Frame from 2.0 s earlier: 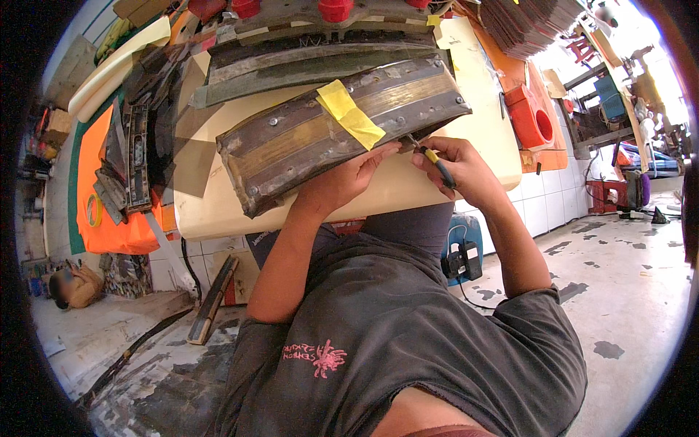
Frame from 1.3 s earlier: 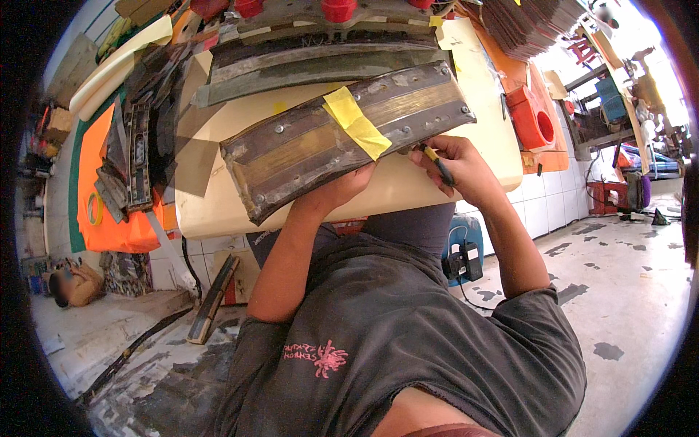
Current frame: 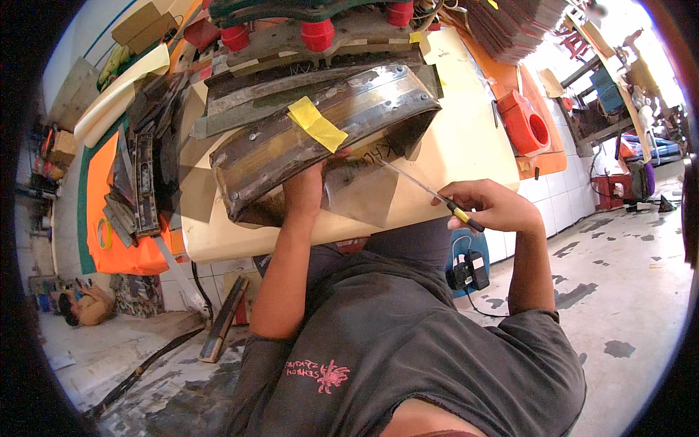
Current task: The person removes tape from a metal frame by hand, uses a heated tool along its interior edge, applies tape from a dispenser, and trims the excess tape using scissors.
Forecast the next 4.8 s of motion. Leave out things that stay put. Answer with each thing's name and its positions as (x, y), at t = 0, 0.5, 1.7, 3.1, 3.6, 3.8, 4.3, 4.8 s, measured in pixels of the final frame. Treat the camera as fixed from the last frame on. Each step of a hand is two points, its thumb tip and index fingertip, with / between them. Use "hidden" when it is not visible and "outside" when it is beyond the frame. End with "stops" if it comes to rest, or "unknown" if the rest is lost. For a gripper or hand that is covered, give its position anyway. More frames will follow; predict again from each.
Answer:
rectangular metal frame with yellow tape: (324, 140) (331, 154) (329, 163) (332, 141) (334, 140) (328, 140) (328, 148) (323, 114)
thin tool with black and yellow handle: (442, 200) (517, 192) hidden hidden hidden hidden hidden hidden
translucent brown tape sheet: (360, 191) (360, 191) (360, 191) (344, 223) (190, 203) (190, 203) (190, 203) hidden
left hand: (322, 147)/(323, 141) (341, 163)/(336, 145) (338, 171)/(328, 149) (360, 257)/(371, 233) (192, 220)/(156, 207) (211, 215)/(156, 191) (260, 215)/(228, 171) (238, 196)/(193, 91)
right hand: (447, 226)/(440, 203) (520, 213)/(506, 182) (458, 183)/(454, 83) (427, 152)/(418, 83) (426, 152)/(419, 84) (423, 149)/(416, 83) (425, 153)/(415, 86) (429, 182)/(418, 110)

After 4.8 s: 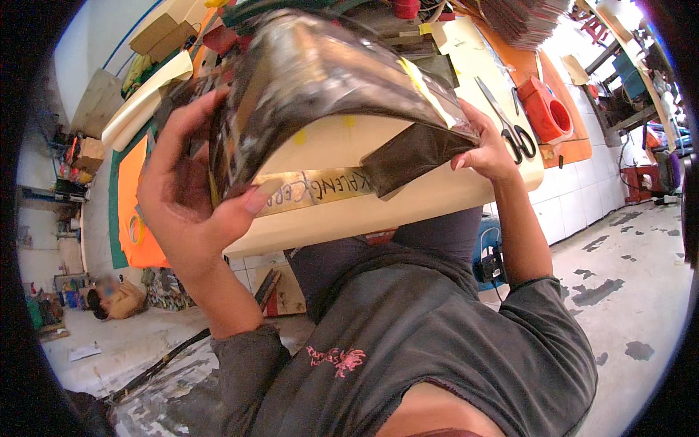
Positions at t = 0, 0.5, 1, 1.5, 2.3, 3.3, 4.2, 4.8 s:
rectangular metal frame with yellow tape: (339, 109) (345, 113) (388, 105) (389, 98) (293, 114) (258, 123) (349, 184) (348, 162)
left hand: (258, 187)/(213, 96) (315, 158)/(309, 54) (359, 138)/(356, 44) (411, 143)/(370, 38) (200, 138)/(176, 43) (114, 190)/(130, 121) (262, 190)/(279, 204) (266, 163)/(280, 185)
right hand: (448, 172)/(437, 100) (454, 180)/(463, 164) (356, 207)/(342, 178) (351, 205)/(335, 173) (405, 177)/(419, 138) (383, 201)/(368, 118) (431, 191)/(427, 202) (426, 156)/(422, 168)

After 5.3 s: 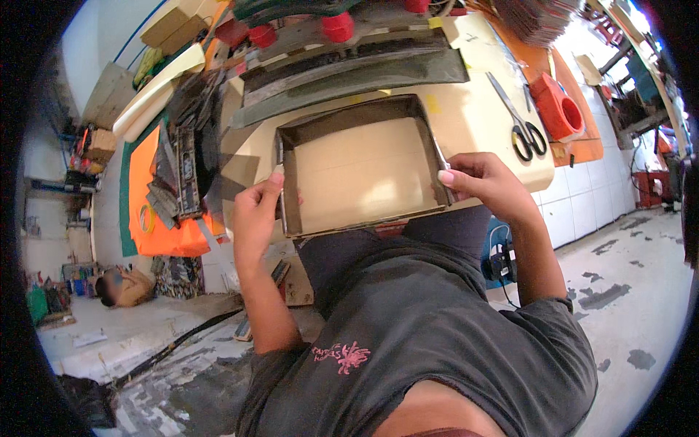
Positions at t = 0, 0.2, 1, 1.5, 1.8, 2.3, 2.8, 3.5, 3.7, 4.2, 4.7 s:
left hand: (278, 172)/(291, 191) (278, 171)/(294, 194) (282, 188)/(288, 187) (287, 197)/(289, 194) (285, 205)/(285, 211) (273, 210)/(265, 213) (415, 187)/(434, 159) (427, 193)/(443, 164) (427, 196)/(445, 164) (290, 131)/(283, 132) (280, 129)/(284, 136)
right hand: (441, 173)/(441, 180) (443, 178)/(440, 178) (448, 172)/(448, 157) (446, 181)/(449, 158) (447, 181)/(450, 162) (443, 180)/(449, 193) (445, 178)/(444, 192) (451, 191)/(448, 183) (464, 183)/(455, 175) (428, 113)/(436, 105) (421, 113)/(430, 113)

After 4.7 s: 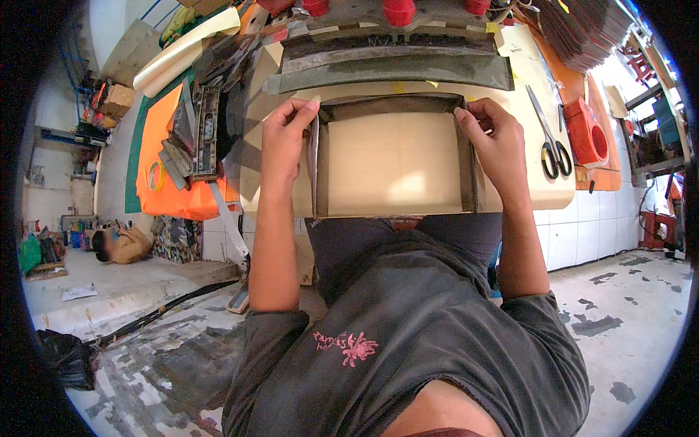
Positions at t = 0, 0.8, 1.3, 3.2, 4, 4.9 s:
rectangular metal frame with yellow tape: (393, 156) (396, 155) (392, 155) (438, 123) (437, 132) (430, 125)
left hand: (315, 102)/(318, 110) (314, 100)/(314, 114) (311, 113)/(308, 136) (379, 193)/(334, 111) (379, 189)/(336, 111) (381, 186)/(336, 107)
right hand: (461, 112)/(468, 113) (462, 110)/(468, 115) (459, 126)/(470, 134) (550, 141)/(555, 128) (360, 99)/(363, 86) (334, 114)/(356, 113)

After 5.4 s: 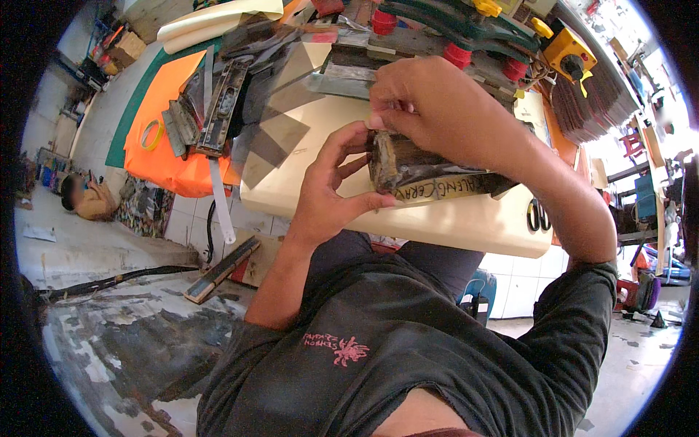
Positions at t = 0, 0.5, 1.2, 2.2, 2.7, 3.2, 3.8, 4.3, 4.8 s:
rectangular metal frame with yellow tape: (450, 169) (451, 164) (450, 152) (456, 153) (456, 151) (459, 153) (455, 151) (464, 155) (467, 157)
left hand: (394, 203)/(365, 124) (394, 200)/(372, 135) (392, 191)/(374, 125) (393, 187)/(374, 121) (402, 185)/(378, 110) (398, 181)/(379, 112) (397, 179)/(376, 113) (392, 179)/(367, 111) (403, 182)/(373, 108)
right hand: (381, 114)/(390, 108) (397, 132)/(397, 120) (408, 186)/(406, 120) (402, 172)/(409, 142) (402, 173)/(413, 139) (406, 156)/(412, 138) (415, 114)/(408, 96) (507, 171)/(541, 106) (530, 172)/(539, 176)

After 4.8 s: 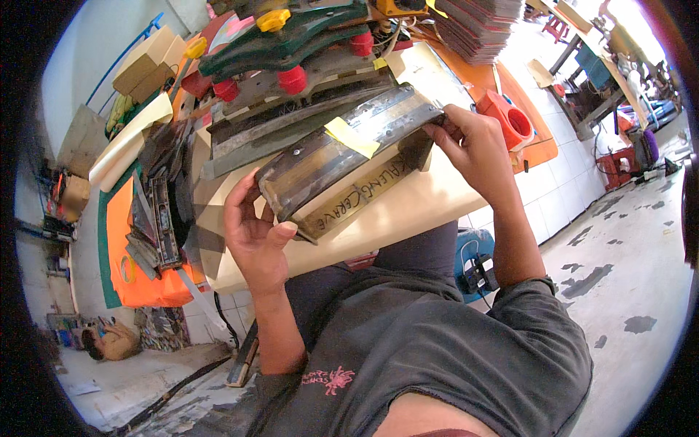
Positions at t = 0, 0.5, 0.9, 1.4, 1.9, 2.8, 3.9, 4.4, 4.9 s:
rectangular metal frame with yellow tape: (352, 162) (398, 128) (396, 129) (392, 128) (394, 128) (393, 125) (381, 129) (392, 122) (390, 131)
left hand: (298, 226)/(247, 176) (358, 185)/(309, 137) (350, 183)/(303, 137) (349, 183)/(305, 139) (351, 184)/(308, 145) (351, 192)/(311, 155) (343, 203)/(320, 172) (353, 202)/(322, 174) (358, 202)/(328, 171)
right hand: (434, 129)/(448, 126) (465, 100)/(477, 105) (438, 144)/(448, 149) (339, 199)/(344, 190) (339, 202)/(343, 192) (352, 221)/(362, 200) (356, 226)/(352, 202) (368, 214)/(356, 192) (352, 185)/(325, 104)

